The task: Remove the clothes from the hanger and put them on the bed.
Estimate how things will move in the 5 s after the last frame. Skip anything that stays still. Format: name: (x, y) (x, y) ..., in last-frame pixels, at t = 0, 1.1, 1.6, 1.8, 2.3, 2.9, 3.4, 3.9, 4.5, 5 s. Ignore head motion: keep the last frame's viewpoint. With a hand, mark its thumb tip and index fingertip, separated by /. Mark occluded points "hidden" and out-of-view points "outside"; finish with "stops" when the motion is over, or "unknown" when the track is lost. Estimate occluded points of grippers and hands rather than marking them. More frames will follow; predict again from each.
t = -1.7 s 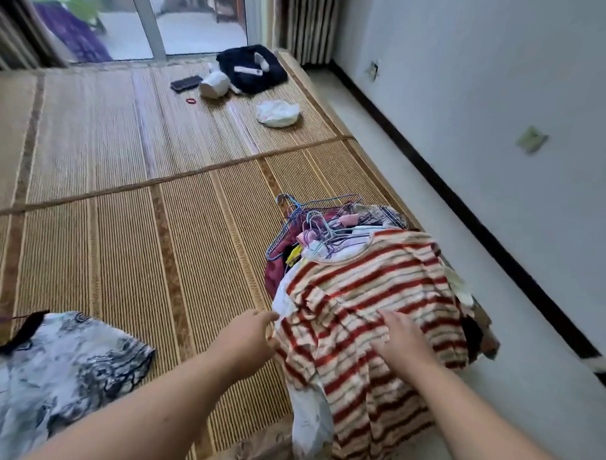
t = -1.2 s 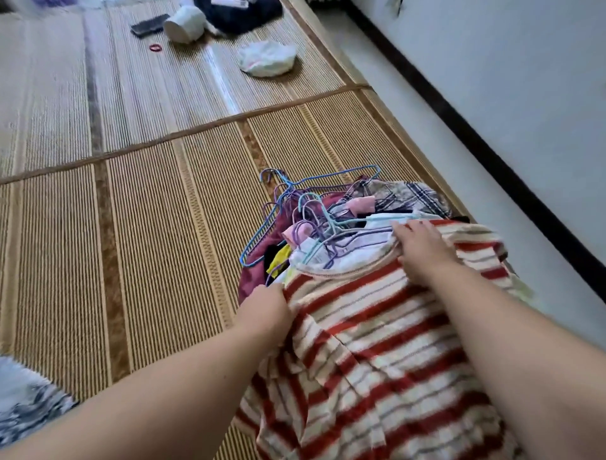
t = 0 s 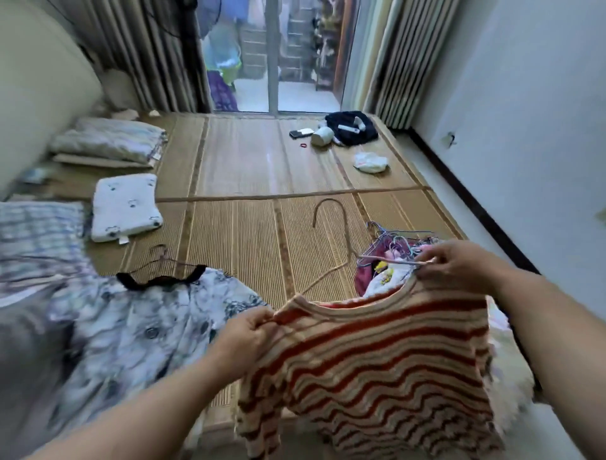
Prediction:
red and white striped shirt on hanger: (379, 370) (165, 324) (180, 337) stops
white camisole with red trim on hanger: hidden hidden hidden hidden (453, 344) (453, 344) (453, 344) (449, 343) (485, 340) (291, 419)
left hand: (276, 325)/(285, 332) (76, 256)/(79, 262) (130, 270)/(120, 262) (160, 279)/(153, 267) (256, 315)/(253, 292) (412, 343)/(407, 316) (429, 303)/(416, 286) (392, 300)/(378, 287) (388, 275)/(395, 283) (84, 367)/(97, 358)
right hand: (413, 275)/(410, 271) (197, 244)/(191, 247) (202, 266)/(195, 258) (207, 271)/(205, 261) (302, 314)/(303, 297) (482, 342)/(482, 320) (475, 288)/(470, 268) (457, 289)/(461, 258) (491, 241)/(478, 235) (338, 237)/(321, 234)

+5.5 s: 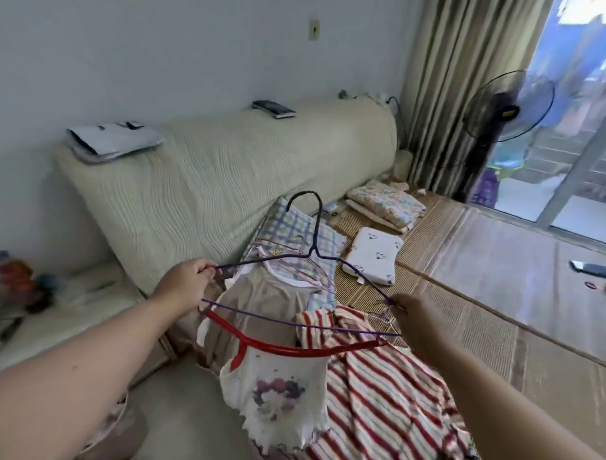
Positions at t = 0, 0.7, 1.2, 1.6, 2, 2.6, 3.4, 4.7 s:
white camisole with red trim on hanger: (279, 389) (269, 286) (275, 292) stops
left hand: (212, 265)/(218, 275) (236, 215)/(238, 220) (261, 237)/(260, 240) (289, 258)/(289, 250) (376, 330)/(394, 320) outside outside outside
right hand: (392, 306)/(384, 305) (331, 249)/(331, 255) (327, 273)/(323, 271) (332, 279)/(337, 268) (390, 336)/(406, 326) outside outside outside

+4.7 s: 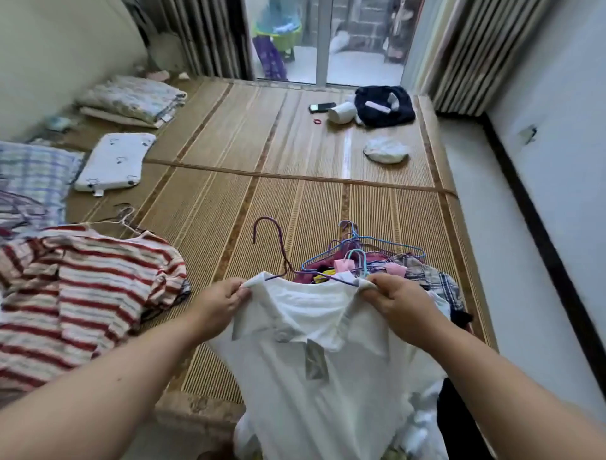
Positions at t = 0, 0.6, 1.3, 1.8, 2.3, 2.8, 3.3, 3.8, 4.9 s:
white polo shirt on hanger: (317, 379) outside (70, 273) (72, 263) stops
Garfield print pants on hanger: (314, 287) (314, 287) (314, 287) (314, 287) (314, 287) (365, 355) (351, 352) (208, 308) (169, 295)
left hand: (250, 289)/(251, 300) outside (49, 221)/(55, 223) (141, 249)/(143, 235) (315, 323)/(322, 302) (331, 300)/(326, 281) (313, 287)/(309, 298) (126, 188)/(136, 198) (139, 224)/(142, 227)
right hand: (358, 287)/(359, 300) outside/(18, 231) (124, 231)/(110, 232) (185, 257)/(196, 244) (379, 329)/(392, 311) (399, 306)/(422, 279) (419, 303)/(424, 312) (291, 187)/(291, 203) (236, 249)/(233, 256)

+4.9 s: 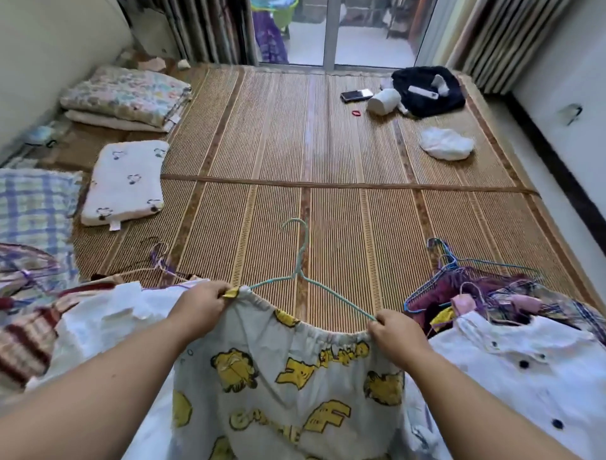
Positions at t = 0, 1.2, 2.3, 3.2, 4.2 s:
Garfield print pants on hanger: (289, 394) (362, 358) stops
white dark-buttoned shirt on hanger: (530, 394) (530, 394) outside outside outside
left hand: (228, 295)/(235, 300) (456, 353)/(441, 333) outside unknown
right hand: (370, 318)/(375, 332) (536, 379)/(537, 342) outside unknown

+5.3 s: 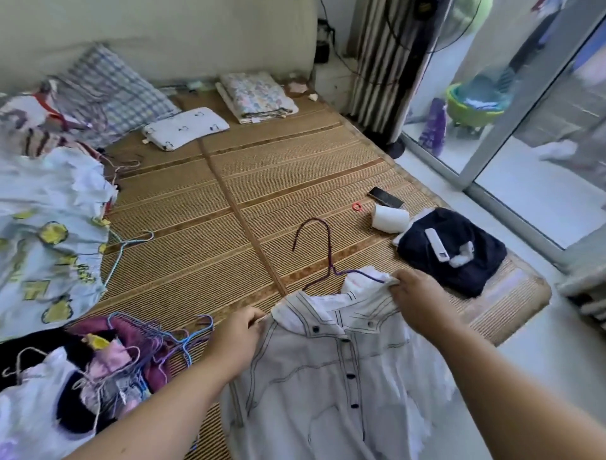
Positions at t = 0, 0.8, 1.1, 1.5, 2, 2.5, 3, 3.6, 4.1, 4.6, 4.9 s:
white dark-buttoned shirt on hanger: (341, 389) (311, 370) stops
floral dress with purple bow on hanger: (33, 413) (33, 413) (33, 413) (33, 413) (33, 413) outside outside outside outside outside outside
left hand: (266, 314)/(268, 321) (245, 318)/(243, 302) (243, 365)/(244, 340) outside outside outside/(19, 459) outside outside outside outside (450, 392)/(443, 408)
right hand: (391, 282)/(390, 288) (299, 306)/(299, 283) (270, 365)/(272, 330) outside/(190, 456) outside/(78, 443) (91, 448)/(95, 430) outside outside outside outside outside/(598, 386)

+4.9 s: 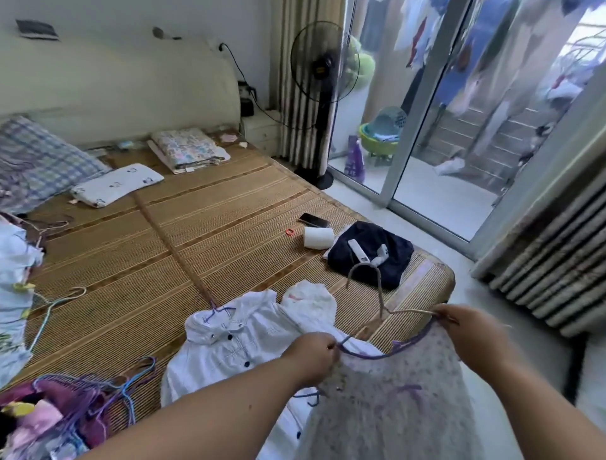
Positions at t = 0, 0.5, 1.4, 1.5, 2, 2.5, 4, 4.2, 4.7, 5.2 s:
floral dress with purple bow on hanger: (398, 403) (380, 317) (309, 296) (309, 296) (309, 296) (309, 296) (309, 296) (309, 296) (309, 296) hidden
left hand: (336, 344)/(333, 358) (344, 285)/(345, 290) (287, 308)/(273, 303) (270, 321)/(255, 315) outside outside outside outside outside unknown
right hand: (437, 320)/(428, 313) (387, 257)/(381, 256) (315, 273)/(307, 272) (301, 283)/(291, 282) outside outside outside outside outside unknown

